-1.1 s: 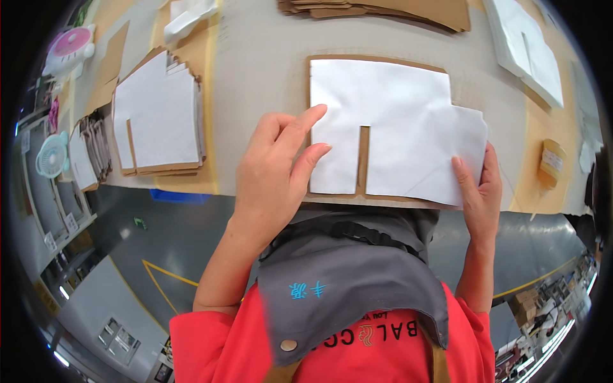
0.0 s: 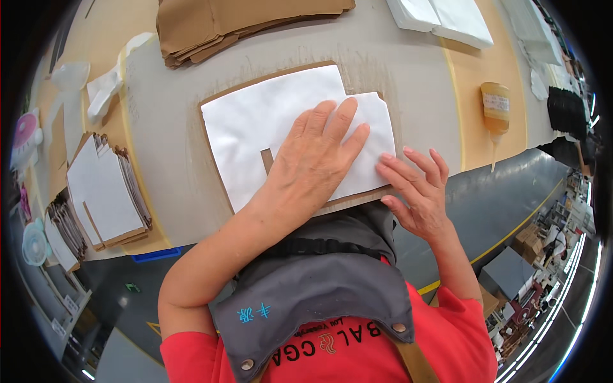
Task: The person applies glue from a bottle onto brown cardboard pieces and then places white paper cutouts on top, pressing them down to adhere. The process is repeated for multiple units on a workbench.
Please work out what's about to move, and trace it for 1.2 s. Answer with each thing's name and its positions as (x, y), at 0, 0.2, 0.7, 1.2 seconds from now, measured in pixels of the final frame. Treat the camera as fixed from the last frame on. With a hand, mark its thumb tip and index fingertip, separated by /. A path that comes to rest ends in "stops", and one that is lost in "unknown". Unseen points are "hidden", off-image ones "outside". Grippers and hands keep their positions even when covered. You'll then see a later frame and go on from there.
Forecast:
left hand: (338, 151)/(364, 125) (313, 143)/(346, 115) (229, 223)/(245, 200) (265, 143)/(256, 99)
right hand: (382, 195)/(383, 164) (382, 198)/(388, 160) (321, 229)/(309, 175) (278, 154)/(274, 90)

